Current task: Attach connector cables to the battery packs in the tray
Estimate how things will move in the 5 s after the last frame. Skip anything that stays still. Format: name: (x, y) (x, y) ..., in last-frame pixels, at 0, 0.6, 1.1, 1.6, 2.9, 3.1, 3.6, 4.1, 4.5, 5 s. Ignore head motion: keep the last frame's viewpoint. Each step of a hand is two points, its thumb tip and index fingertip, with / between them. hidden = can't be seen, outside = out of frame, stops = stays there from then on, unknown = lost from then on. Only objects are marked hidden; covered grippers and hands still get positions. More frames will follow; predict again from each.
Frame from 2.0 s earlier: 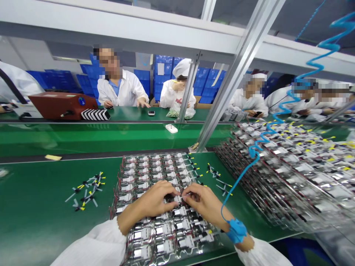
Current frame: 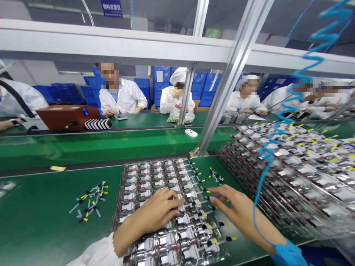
connector cable with yellow tab: hidden hidden (76, 219) (152, 231) (181, 192) (178, 195) (179, 195) (177, 196) (177, 196) (180, 200)
left hand: (180, 212)/(187, 204) (90, 204)/(97, 195) (82, 216)/(85, 215) (161, 213)/(163, 215) (178, 201)/(181, 196) (180, 202)/(180, 192) (182, 203)/(181, 194) (182, 203)/(181, 196) (182, 203)/(180, 197) (145, 199)/(156, 189)
right hand: (213, 196)/(207, 192) (239, 210)/(232, 207) unknown

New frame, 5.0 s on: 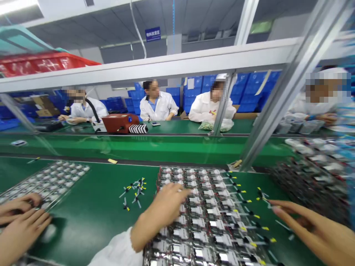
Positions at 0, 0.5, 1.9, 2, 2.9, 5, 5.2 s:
connector cable with yellow tab: hidden (136, 194) (220, 193) (217, 196) (216, 197) (226, 201) (226, 201)
left hand: (180, 201)/(191, 194) (136, 196)/(137, 190) (208, 199)/(215, 200) (213, 202)/(215, 199) (216, 205)/(213, 197) (138, 189)/(138, 190) (140, 188)/(140, 189)

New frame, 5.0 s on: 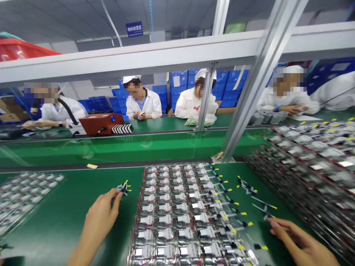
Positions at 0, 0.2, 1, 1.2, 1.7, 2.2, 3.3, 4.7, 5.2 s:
connector cable with yellow tab: (123, 191) (123, 190) (200, 178) (204, 184) (202, 180) (196, 182) (195, 183) (200, 183) hidden
left hand: (119, 194)/(120, 195) (120, 193)/(121, 194) (192, 180)/(200, 183) (186, 185)/(198, 188) (186, 186)/(198, 187) (194, 187)/(195, 181) (196, 189)/(195, 184) (197, 188)/(199, 182) (107, 218)/(110, 213)

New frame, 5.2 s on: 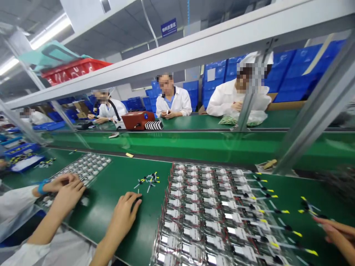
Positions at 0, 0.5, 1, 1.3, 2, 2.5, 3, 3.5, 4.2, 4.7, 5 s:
connector cable with yellow tab: (138, 199) (158, 199) (229, 181) (237, 170) (235, 176) (225, 177) (227, 177) (227, 178) stops
left hand: (139, 198)/(142, 195) (161, 195)/(161, 198) (238, 172)/(225, 175) (225, 170)/(231, 172) (220, 180)/(228, 180) (225, 181)/(224, 176) (229, 184)/(227, 177) (229, 185)/(226, 179) stops

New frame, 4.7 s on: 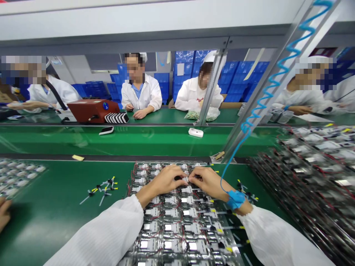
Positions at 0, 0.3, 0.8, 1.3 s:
right hand: (191, 178)/(190, 183) (192, 178)/(190, 180) (192, 178)/(191, 181) (199, 174)/(196, 171)

